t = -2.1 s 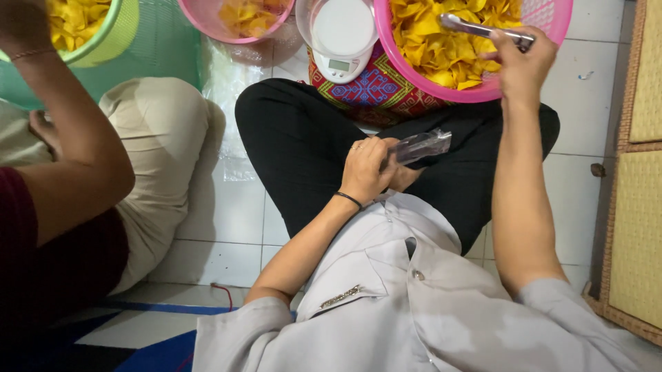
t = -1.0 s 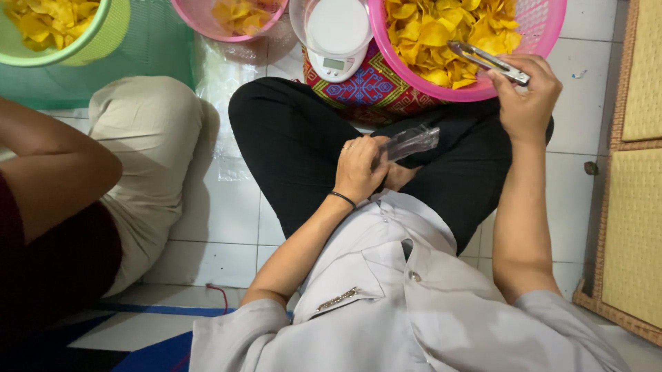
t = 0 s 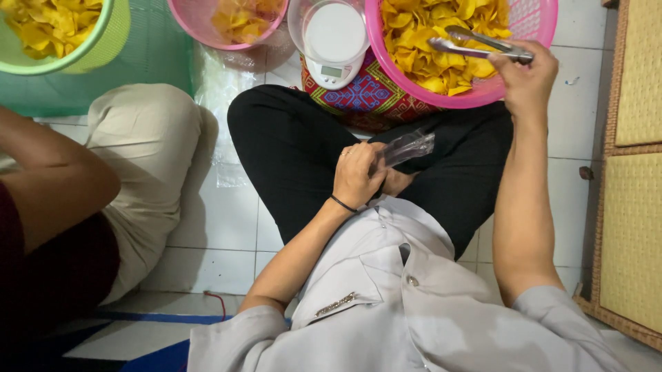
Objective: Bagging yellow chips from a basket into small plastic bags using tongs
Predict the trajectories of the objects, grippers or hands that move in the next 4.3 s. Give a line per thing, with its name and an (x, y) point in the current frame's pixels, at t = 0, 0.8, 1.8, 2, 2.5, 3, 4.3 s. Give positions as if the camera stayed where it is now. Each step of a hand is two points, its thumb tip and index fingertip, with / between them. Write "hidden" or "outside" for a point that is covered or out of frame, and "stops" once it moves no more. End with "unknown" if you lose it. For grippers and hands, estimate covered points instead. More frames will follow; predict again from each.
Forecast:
metal tongs: (482, 46) (504, 79) (510, 152) (529, 155) (509, 53) (477, 50) (520, 131)
small clear plastic bag: (404, 150) (397, 142) (397, 145) (399, 139) (389, 139) (386, 137) (379, 142)
yellow chip: hidden hidden (416, 128) (383, 145) hidden hidden (385, 186)
left hand: (381, 161)/(372, 165) (374, 157)/(378, 143) (388, 162)/(378, 149) (386, 163)/(382, 134) (384, 157)/(376, 131) (382, 156)/(373, 133) (401, 159)/(398, 129)
right hand: (491, 52)/(501, 45) (506, 91)/(524, 74) (511, 182)/(534, 141) (538, 184)/(564, 145) (507, 65)/(529, 45) (474, 60)/(489, 44) (552, 158)/(540, 142)

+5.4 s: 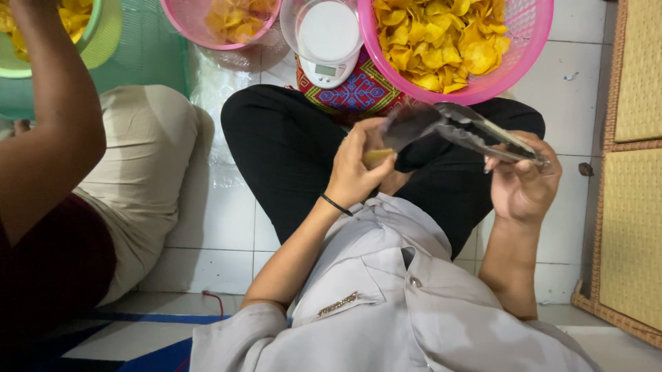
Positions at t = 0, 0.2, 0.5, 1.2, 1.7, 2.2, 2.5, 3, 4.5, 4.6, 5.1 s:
metal tongs: (488, 136) (504, 133) (527, 114) (525, 74) (495, 11) outside outside outside outside stops
small clear plastic bag: (395, 134) (363, 136) (352, 135) (327, 137) (341, 124) outside outside outside outside stops
yellow chip: (378, 157) (373, 161) (356, 147) hidden hidden hidden hidden hidden hidden hidden hidden
left hand: (392, 157)/(383, 123) (379, 149)/(380, 117) (369, 144)/(366, 116) (344, 136)/(336, 112) (354, 127)/(349, 104) outside outside outside outside stops
right hand: (518, 164)/(509, 141) (533, 163)/(514, 145) (554, 147)/(553, 131) (530, 88)/(547, 81) (488, 23)/(514, 10) outside outside outside outside stops

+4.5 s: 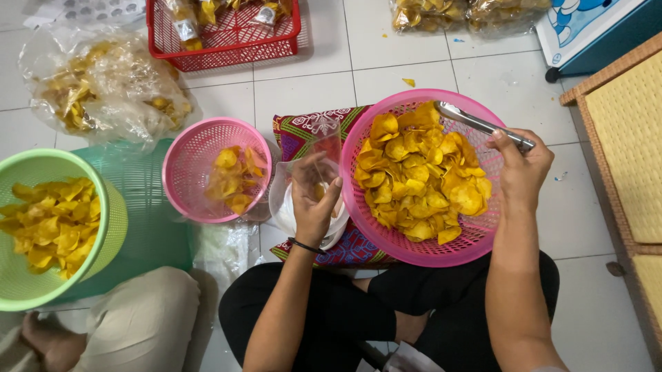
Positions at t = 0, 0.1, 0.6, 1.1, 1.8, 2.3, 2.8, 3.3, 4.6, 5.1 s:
metal tongs: (482, 125) (482, 125) (483, 125) (482, 125) (483, 125) (482, 125) (484, 126) (484, 126) (474, 220) (457, 229)
small clear plastic bag: (321, 165) (321, 165) (321, 165) (321, 165) (322, 165) (322, 167) (323, 167) (322, 168) (360, 194) (361, 203)
yellow chip: hidden hidden hidden hidden hidden hidden hidden hidden (386, 182) (372, 199)
left hand: (341, 177)/(325, 156) (341, 177)/(324, 156) (342, 178)/(325, 156) (343, 177)/(326, 156) (344, 178)/(327, 157) (343, 178)/(327, 156) (344, 179)/(328, 158) (343, 179)/(326, 157) (365, 207)/(347, 172) (369, 207)/(356, 177)
right hand: (496, 131)/(500, 131) (495, 131)/(500, 130) (496, 131)/(501, 131) (495, 130)/(499, 130) (496, 131)/(500, 130) (496, 131)/(502, 130) (496, 131)/(500, 131) (496, 132)/(501, 130) (502, 249)/(498, 232) (475, 243)/(485, 236)

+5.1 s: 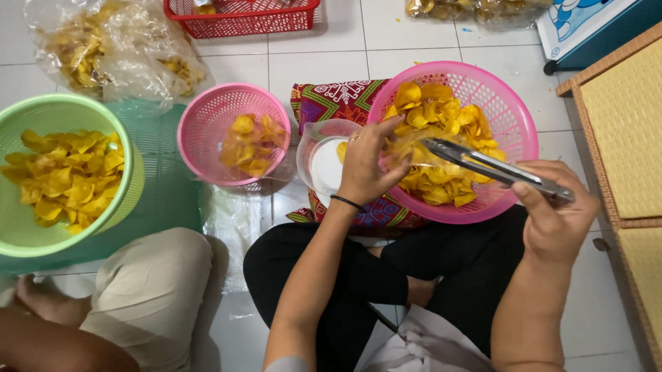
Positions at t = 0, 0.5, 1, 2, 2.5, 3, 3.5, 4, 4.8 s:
metal tongs: (496, 168) (458, 174) (489, 158) (517, 163) (573, 132) (451, 138) (476, 153) (500, 156) (481, 172)
small clear plastic bag: (403, 148) (427, 159) (434, 142) (439, 135) (373, 84) (371, 87) (368, 87) (362, 89) (363, 89)
left hand: (410, 153)/(401, 121) (419, 174)/(425, 143) (425, 167)/(400, 111) (390, 135)/(391, 123) (336, 114)/(350, 108) (331, 113)/(349, 110) (337, 115)/(349, 110) (337, 115)/(346, 110) (338, 116)/(349, 116)
right hand: (514, 179)/(523, 173) (461, 184)/(471, 169) (505, 171)/(514, 163) (543, 191)/(562, 174) (607, 175)/(616, 164) (451, 153)/(465, 134) (486, 158)/(493, 155) (511, 161)/(518, 162) (480, 190)/(498, 166)

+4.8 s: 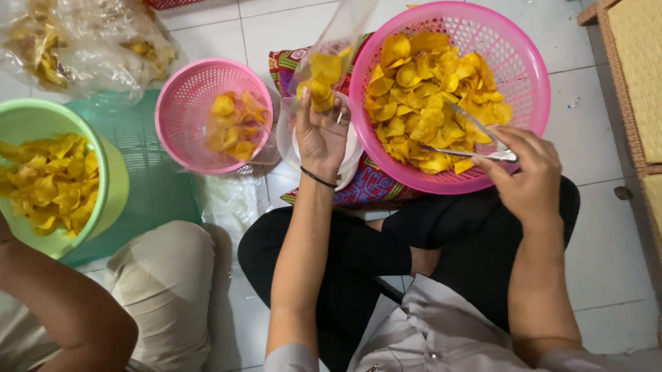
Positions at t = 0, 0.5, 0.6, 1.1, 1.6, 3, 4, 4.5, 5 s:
metal tongs: (474, 139) (525, 121) (557, 114) (609, 109) (607, 117) (589, 97) (599, 100) (567, 106) (451, 132)
small clear plastic bag: (331, 57) (364, 55) (386, 58) (426, 66) (435, 69) (436, 73) (328, 60) (281, 63) (293, 73)
long yellow chip: hidden (461, 82) (501, 78) (572, 19) (558, 29) (530, 21) (328, 37) (277, 28) (297, 36)
left hand: (307, 92)/(321, 89) (324, 93)/(330, 89) (330, 95)/(336, 91) (364, 108)/(362, 86) (375, 114)/(369, 92) (372, 115)/(374, 102) (304, 102)/(327, 93) (271, 98)/(292, 83) (264, 107)/(295, 87)
right hand: (473, 159)/(492, 130) (552, 144)/(555, 127) (593, 153)/(581, 129) (614, 160)/(657, 145) (602, 163)/(659, 138) (621, 148)/(640, 135) (625, 157)/(646, 135) (595, 152)/(613, 131) (454, 150)/(472, 123)

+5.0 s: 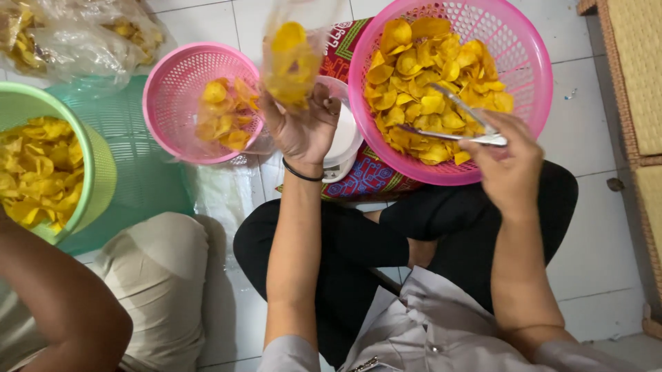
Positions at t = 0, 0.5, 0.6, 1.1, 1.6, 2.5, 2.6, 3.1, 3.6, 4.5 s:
metal tongs: (457, 121) (466, 115) (476, 114) (445, 113) (540, 106) (533, 153) (539, 153) (484, 150) (364, 158) (362, 177)
small clear plastic bag: (295, 57) (313, 56) (311, 56) (318, 60) (361, 61) (434, 110) (427, 113) (411, 123) (323, 133) (330, 150)
long yellow chip: (299, 17) (317, 25) (315, 25) (328, 28) (382, 38) hidden hidden hidden hidden hidden
left hand: (263, 93)/(296, 72) (279, 80)/(305, 65) (280, 78)/(302, 63) (283, 80)/(307, 61) (314, 81)/(326, 72) (371, 100)/(390, 94) (369, 103)/(387, 96) (340, 104)/(330, 65) (277, 112)/(276, 106) (282, 116)/(288, 98)
right hand: (460, 140)/(480, 112) (474, 124)/(486, 118) (484, 122)/(494, 114) (447, 124)/(460, 107) (572, 133)/(578, 126) (534, 170)/(565, 147) (537, 175)/(578, 143) (487, 174)/(515, 149) (374, 176)/(385, 155) (364, 193)/(380, 182)

